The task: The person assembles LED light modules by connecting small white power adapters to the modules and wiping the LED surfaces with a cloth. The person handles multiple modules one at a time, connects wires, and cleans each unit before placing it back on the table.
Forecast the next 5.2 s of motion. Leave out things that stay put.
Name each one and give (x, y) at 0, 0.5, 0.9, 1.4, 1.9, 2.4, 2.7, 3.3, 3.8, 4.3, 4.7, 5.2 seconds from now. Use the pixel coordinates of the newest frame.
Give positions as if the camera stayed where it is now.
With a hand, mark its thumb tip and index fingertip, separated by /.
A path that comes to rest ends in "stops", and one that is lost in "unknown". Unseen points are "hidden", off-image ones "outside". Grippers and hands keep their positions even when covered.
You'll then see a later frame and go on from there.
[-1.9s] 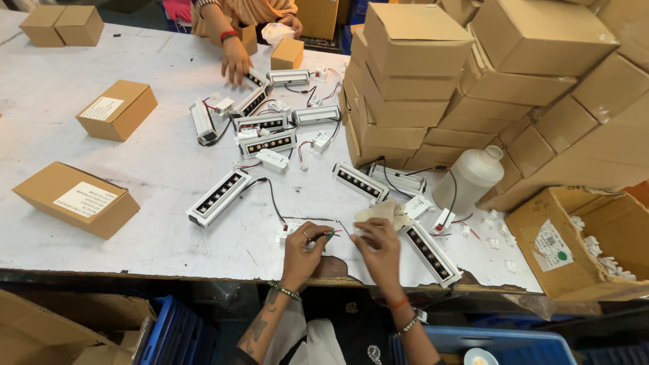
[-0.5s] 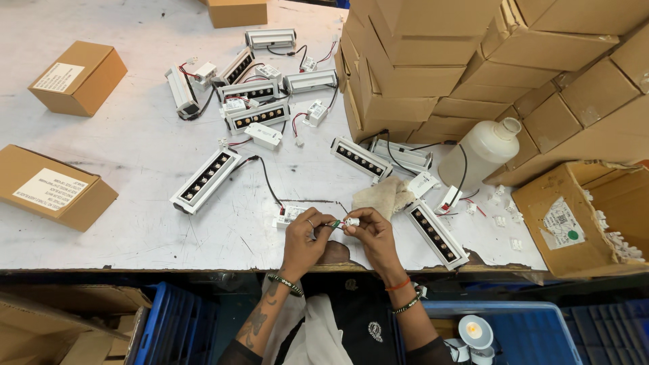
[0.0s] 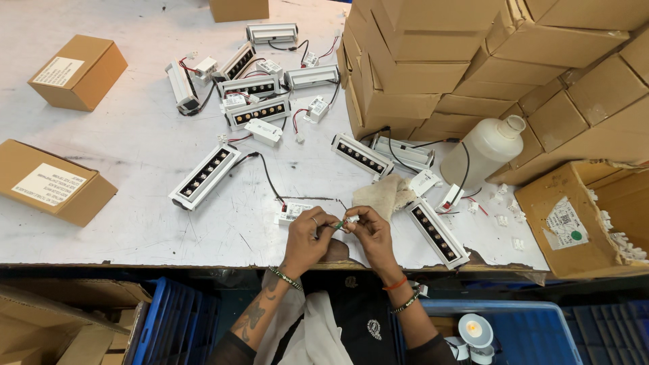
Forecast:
white linear LED module: (206, 175) (206, 175) (206, 175) (206, 175) (206, 175) (206, 175) (206, 175) (206, 175) (206, 175) (240, 191) (271, 201) (267, 205)
small white wire connector: (352, 219) (355, 213) (352, 216) (353, 215) (356, 214) (358, 215) (359, 215) (358, 215) (365, 228) (365, 228) hidden hidden
beige wiping cloth: (383, 196) (383, 196) (383, 196) (383, 196) (383, 196) (383, 196) (383, 196) (383, 196) (376, 197) (384, 151) (255, 183) (284, 176)
left hand: (332, 226)/(336, 223) (339, 238)/(346, 231) (324, 221)/(332, 209) (334, 214)/(335, 210) (337, 216)/(336, 213) (340, 220)/(340, 217) (341, 216)/(343, 212) (343, 214)/(346, 211) (223, 194)/(172, 172) (261, 208)/(233, 198) (276, 219)/(258, 205) (282, 224)/(262, 209)
right hand: (347, 225)/(347, 215) (352, 217)/(352, 205) (352, 218)/(348, 207) (353, 219)/(350, 208) (353, 219)/(351, 208) (352, 220)/(350, 214) (354, 218)/(352, 212) (355, 217)/(353, 209) (385, 196)/(400, 169) (391, 161)/(398, 148) (277, 211)/(254, 197) (306, 205)/(289, 185)

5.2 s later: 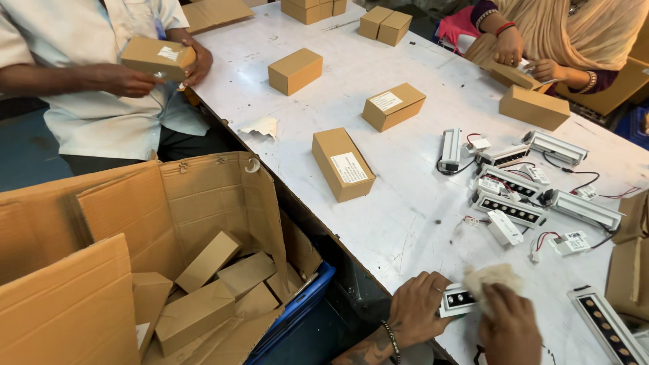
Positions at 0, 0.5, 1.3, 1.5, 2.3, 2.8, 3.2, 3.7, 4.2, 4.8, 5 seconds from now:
beige wiping cloth: (492, 280) (482, 276) (473, 276) (493, 273) (464, 274) (465, 273) (457, 273) (456, 271) (455, 269) (500, 293) (468, 300)
left hand: (454, 317)/(445, 288) (456, 317)/(442, 289) (455, 317)/(439, 289) (457, 318)/(440, 290) (453, 312)/(437, 287) (452, 311)/(433, 287) (450, 311)/(432, 284) (449, 307)/(430, 283) (450, 306)/(430, 283) (444, 310)/(427, 287) (437, 308)/(422, 283)
right hand: (484, 318)/(481, 287) (475, 305)/(473, 281) (476, 310)/(465, 285) (490, 304)/(478, 281) (469, 310)/(455, 285) (469, 307)/(455, 285) (461, 307)/(447, 286) (458, 307)/(445, 285) (457, 306)/(445, 283) (493, 325)/(492, 298) (449, 332)/(446, 308)

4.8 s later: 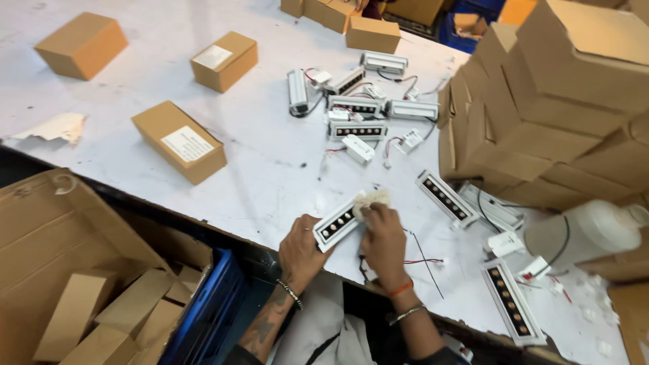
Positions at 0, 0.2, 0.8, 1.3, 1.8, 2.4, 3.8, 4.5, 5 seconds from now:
white linear LED module: (340, 222) (339, 215) (337, 215) (341, 214) (327, 227) (339, 220) (336, 226) stops
beige wiping cloth: (371, 202) (348, 219) (359, 211) (383, 192) (355, 208) (369, 189) (343, 202) (341, 205) (356, 193)
left hand: (337, 236)/(318, 224) (333, 237)/(313, 222) (330, 231)/(315, 217) (334, 232)/(327, 212) (326, 238)/(318, 214) (331, 236)/(314, 213) (328, 238)/(325, 217) (330, 239)/(312, 221) (331, 238)/(309, 218)
right hand: (375, 229)/(368, 209) (344, 252)/(335, 234) (355, 241)/(344, 231) (394, 213)/(381, 199) (352, 240)/(336, 222) (377, 210)/(363, 194) (353, 217)/(344, 202) (355, 231)/(337, 219) (355, 217)/(337, 209)

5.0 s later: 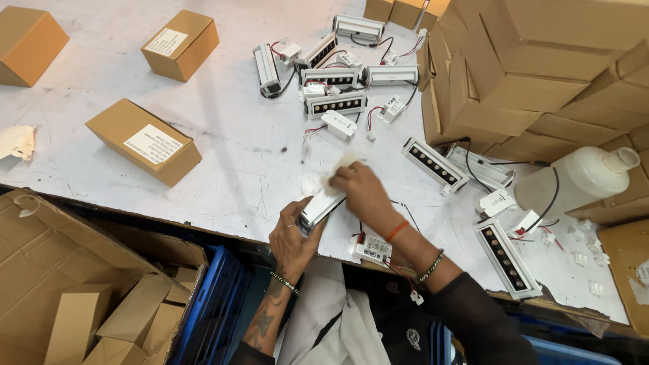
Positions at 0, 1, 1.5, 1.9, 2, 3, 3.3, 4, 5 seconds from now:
white linear LED module: (324, 204) (322, 187) (328, 190) (326, 189) (327, 189) (327, 188) (327, 189) (316, 187) (313, 179)
beige wiping cloth: (343, 170) (350, 179) (343, 191) (358, 177) (354, 182) (339, 191) (339, 193) (339, 183) (357, 168)
left hand: (323, 219)/(298, 203) (298, 187)/(302, 183) (316, 211)/(304, 189) (310, 212)/(304, 188) (309, 213)/(304, 188) (312, 211)/(303, 188) (314, 211)/(303, 189) (308, 194)/(307, 181) (292, 176)/(300, 182)
right hand: (344, 195)/(325, 189) (352, 204)/(339, 184) (346, 221)/(331, 206) (357, 203)/(344, 187) (354, 209)/(340, 195) (340, 219)/(311, 200) (341, 221)/(316, 198) (342, 195)/(340, 178) (363, 173)/(357, 160)

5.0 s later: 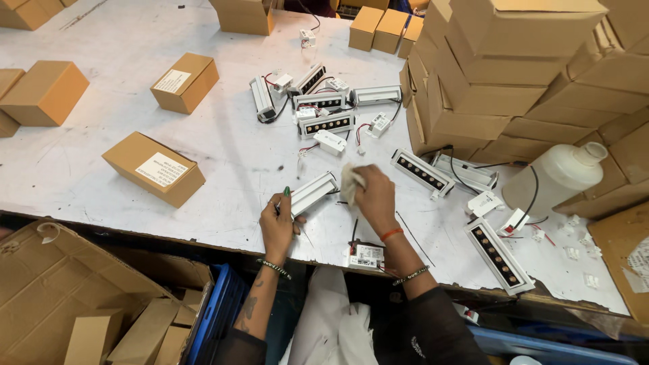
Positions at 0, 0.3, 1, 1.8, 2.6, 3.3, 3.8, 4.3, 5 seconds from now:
white linear LED module: (309, 195) (304, 189) (307, 187) (297, 185) (304, 185) (318, 131) (318, 124) stops
small white power adapter: (366, 257) (366, 257) (366, 257) (363, 256) (316, 225) (319, 150) (312, 143) stops
small white wire connector: hidden (412, 295) (412, 295) hidden (369, 246) (365, 167) (351, 166) stops
beige wiping cloth: (351, 182) (301, 208) (435, 236) (373, 233) (429, 232) (426, 235) (427, 237) (427, 237) (437, 233)
white linear LED module: (422, 172) (422, 172) (422, 172) (422, 172) (422, 172) (422, 172) (422, 172) (422, 175) (303, 165)
small white power adapter: (484, 204) (484, 204) (484, 204) (484, 204) (484, 204) (484, 204) (484, 204) (484, 204) (409, 198)
left hand: (289, 193)/(298, 199) (287, 193)/(291, 196) (308, 214)/(299, 185) (350, 265)/(347, 240) (313, 237)/(305, 213) (318, 162)/(310, 144) (327, 164)/(322, 141) (426, 195)/(418, 175) (322, 198)/(328, 182)
right hand: (357, 186)/(350, 174) (300, 220)/(300, 204) (451, 232)/(455, 223) (372, 258)/(362, 241) (443, 234)/(438, 218) (442, 239)/(437, 224) (440, 242)/(436, 226) (438, 241)/(434, 227) (452, 235)/(449, 225)

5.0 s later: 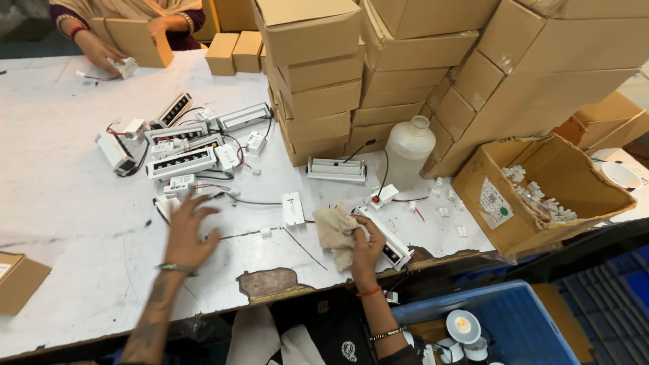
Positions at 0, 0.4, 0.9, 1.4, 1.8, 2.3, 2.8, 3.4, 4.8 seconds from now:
beige wiping cloth: (336, 231) (336, 225) (325, 221) (295, 220) stops
white linear LED module: (169, 211) (180, 219) stops
small white power adapter: (293, 209) (295, 205) (256, 220) (248, 220) (227, 233) (237, 231) stops
small white wire connector: hidden hidden hidden hidden hidden hidden hidden (284, 240) (302, 221)
left hand: (220, 233)/(222, 215) (298, 224)/(307, 211) (261, 243)/(269, 230) (258, 221)/(261, 216) (223, 203)/(227, 202) (276, 234)/(279, 229) (271, 241)/(271, 236) (264, 242)/(265, 243) (273, 230)/(264, 224)
right hand: (354, 227)/(349, 219) (353, 223)/(352, 211) (340, 222)/(341, 204) (308, 235)/(305, 210) (255, 256)/(240, 242) (289, 230)/(282, 223) (288, 241)/(281, 237) (285, 247)/(279, 234) (298, 225)/(299, 214)

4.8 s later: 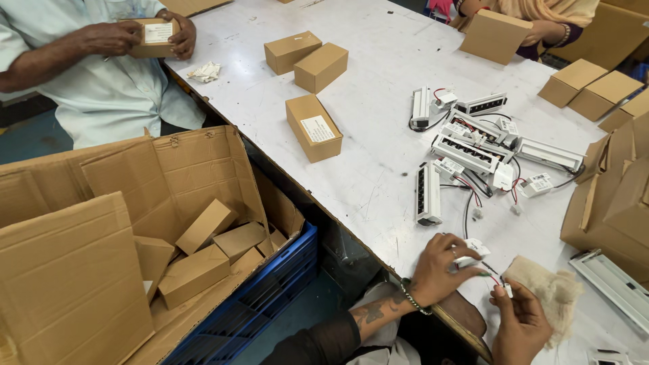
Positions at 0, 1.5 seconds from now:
small white wire connector: (505, 290) (476, 294)
left hand: (482, 274)/(478, 260) (455, 280)/(460, 277)
right hand: (498, 289)/(508, 281) (471, 298)/(474, 289)

